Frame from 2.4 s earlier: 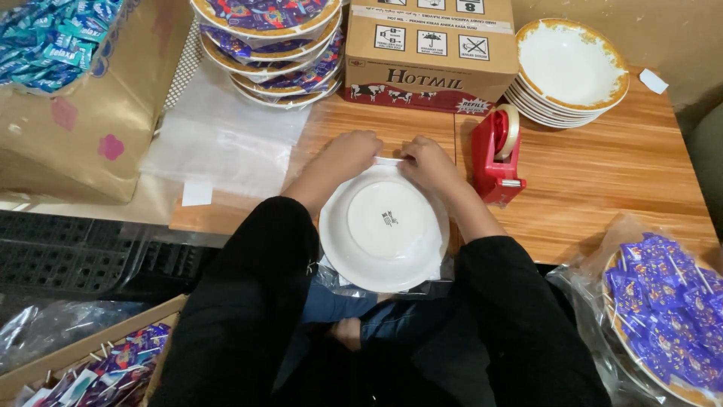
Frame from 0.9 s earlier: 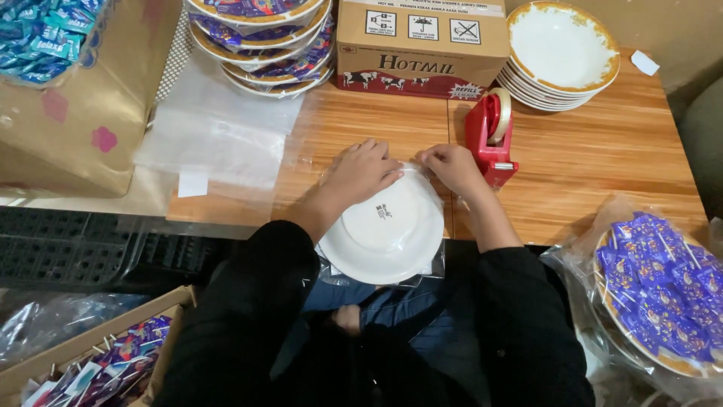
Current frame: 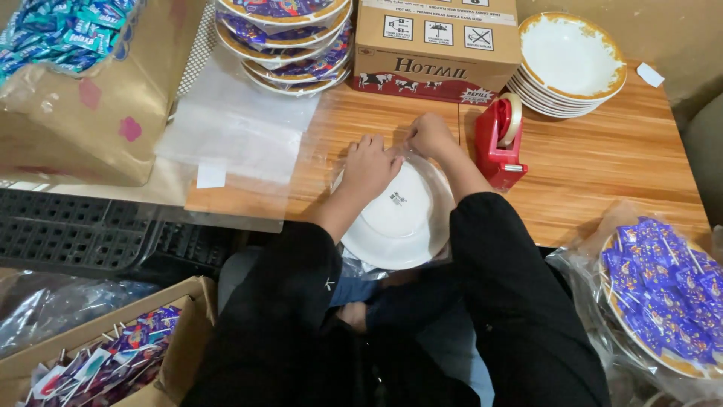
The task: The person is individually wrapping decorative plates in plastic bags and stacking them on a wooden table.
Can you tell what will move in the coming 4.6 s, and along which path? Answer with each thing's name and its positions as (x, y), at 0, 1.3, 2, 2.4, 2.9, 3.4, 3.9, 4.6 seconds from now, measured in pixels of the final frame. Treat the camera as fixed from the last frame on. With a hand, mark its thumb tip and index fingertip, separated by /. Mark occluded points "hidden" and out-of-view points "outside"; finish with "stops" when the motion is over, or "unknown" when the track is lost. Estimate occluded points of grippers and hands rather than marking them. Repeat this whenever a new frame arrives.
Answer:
white plate in clear plastic bag: (394, 209) (396, 190) (391, 188) (401, 190) (403, 191) (401, 191) stops
left hand: (401, 158)/(395, 154) (398, 138)/(391, 142) (397, 142)/(394, 142) (397, 145)/(397, 146) (398, 143)/(398, 148) (396, 142)/(397, 146) (396, 144)/(397, 146) (401, 144)/(396, 147)
right hand: (410, 147)/(407, 146) (402, 137)/(400, 136) (415, 142)/(413, 135) (522, 156)/(524, 159) (517, 155)/(514, 161) (510, 179)/(508, 187) (497, 177)/(497, 184) (412, 134)/(412, 135)

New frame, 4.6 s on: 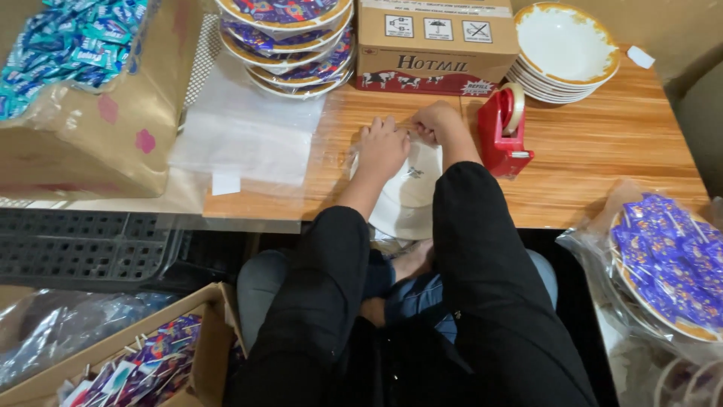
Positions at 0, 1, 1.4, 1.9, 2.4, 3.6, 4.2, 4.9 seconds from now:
left hand: (408, 137)/(403, 140) (406, 137)/(399, 143) (406, 136)/(399, 142) (404, 135)/(398, 141) (404, 134)/(398, 137) (404, 137)/(398, 140) (348, 156)/(339, 134) (363, 132)/(363, 122)
right hand: (418, 126)/(418, 127) (415, 124)/(421, 128) (421, 137)/(409, 123) (415, 132)/(413, 130) (412, 138)/(412, 140) (402, 134)/(401, 135) (432, 167)/(434, 147) (429, 137)/(423, 127)

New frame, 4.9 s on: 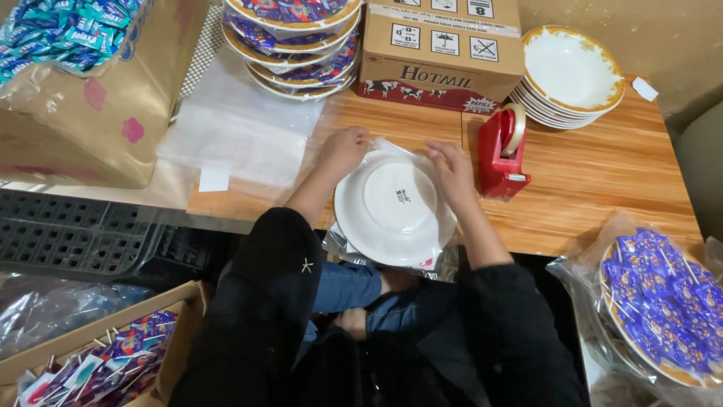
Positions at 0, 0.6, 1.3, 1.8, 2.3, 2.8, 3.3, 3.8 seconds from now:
left hand: (364, 143)/(365, 133) (361, 150)/(368, 143) (364, 150)/(371, 135) (371, 159)/(372, 147) (360, 148)/(367, 137) (402, 180)/(378, 146) (401, 189)/(381, 161) (401, 189)/(382, 159)
right hand: (430, 154)/(425, 144) (395, 151)/(396, 153) (380, 155)/(373, 148) (376, 156)/(369, 150) (375, 159)/(370, 153) (375, 160)/(374, 159) (381, 155)/(375, 159) (390, 150)/(384, 154)

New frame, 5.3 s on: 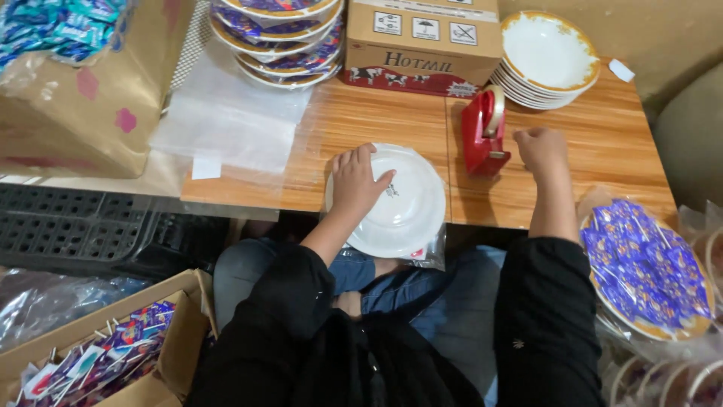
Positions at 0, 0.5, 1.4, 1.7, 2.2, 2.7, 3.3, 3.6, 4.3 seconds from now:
right hand: (515, 135)/(517, 142) (503, 140)/(504, 147) (494, 168)/(501, 175) (462, 141)/(465, 163) (375, 143)/(378, 146) (376, 126)/(379, 133) (375, 145)/(378, 144) (377, 144)/(383, 139) (382, 147)/(387, 147)

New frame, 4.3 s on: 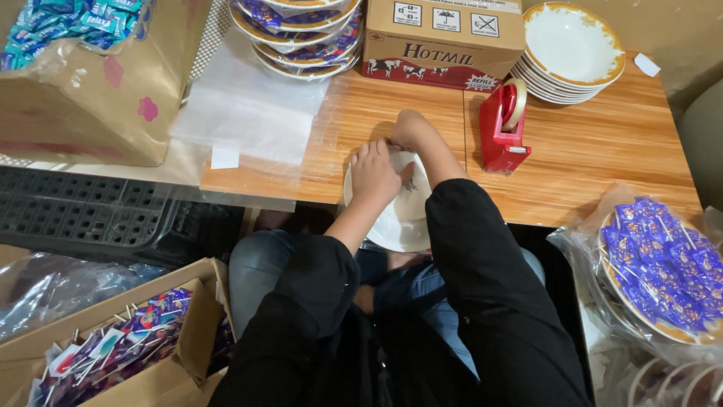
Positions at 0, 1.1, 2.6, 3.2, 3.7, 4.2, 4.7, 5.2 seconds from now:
white plate in clear plastic bag: (399, 196) (399, 196) (390, 159) stops
left hand: (401, 164)/(386, 143) (408, 171)/(393, 141) (394, 228)/(394, 218) (397, 223)/(396, 223) (392, 216)/(395, 207) (390, 208)/(390, 206) (403, 228)/(402, 225) (409, 222)/(409, 220)
right hand: (398, 141)/(402, 141) (408, 156)/(415, 149) (402, 230)/(400, 221) (398, 226)/(408, 206) (400, 214)/(408, 199) (407, 220)/(405, 213) (414, 230)/(411, 223) (418, 225)/(417, 219)

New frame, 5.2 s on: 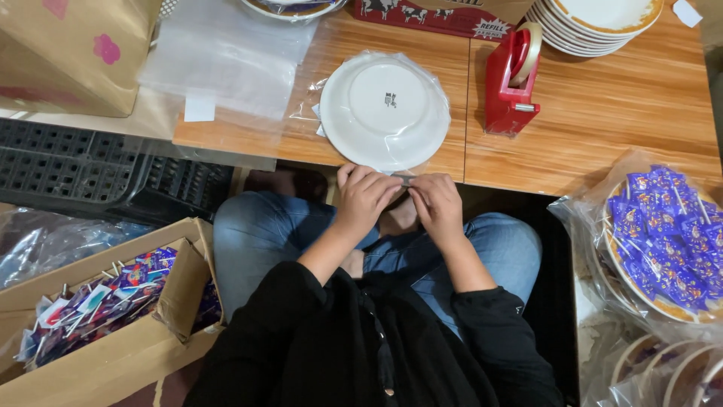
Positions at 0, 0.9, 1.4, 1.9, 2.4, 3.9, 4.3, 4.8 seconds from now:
left hand: (399, 186)/(399, 183) (400, 190)/(396, 179) (397, 171)/(393, 170) (384, 153)/(385, 153) (387, 159)/(386, 155) (390, 151)/(387, 130) stops
right hand: (409, 189)/(409, 182) (404, 181)/(405, 181) (405, 170)/(405, 167) (402, 152)/(405, 154) (404, 157)/(403, 154) (554, 111)/(549, 110) (529, 95)/(535, 97) (535, 105)/(535, 113)

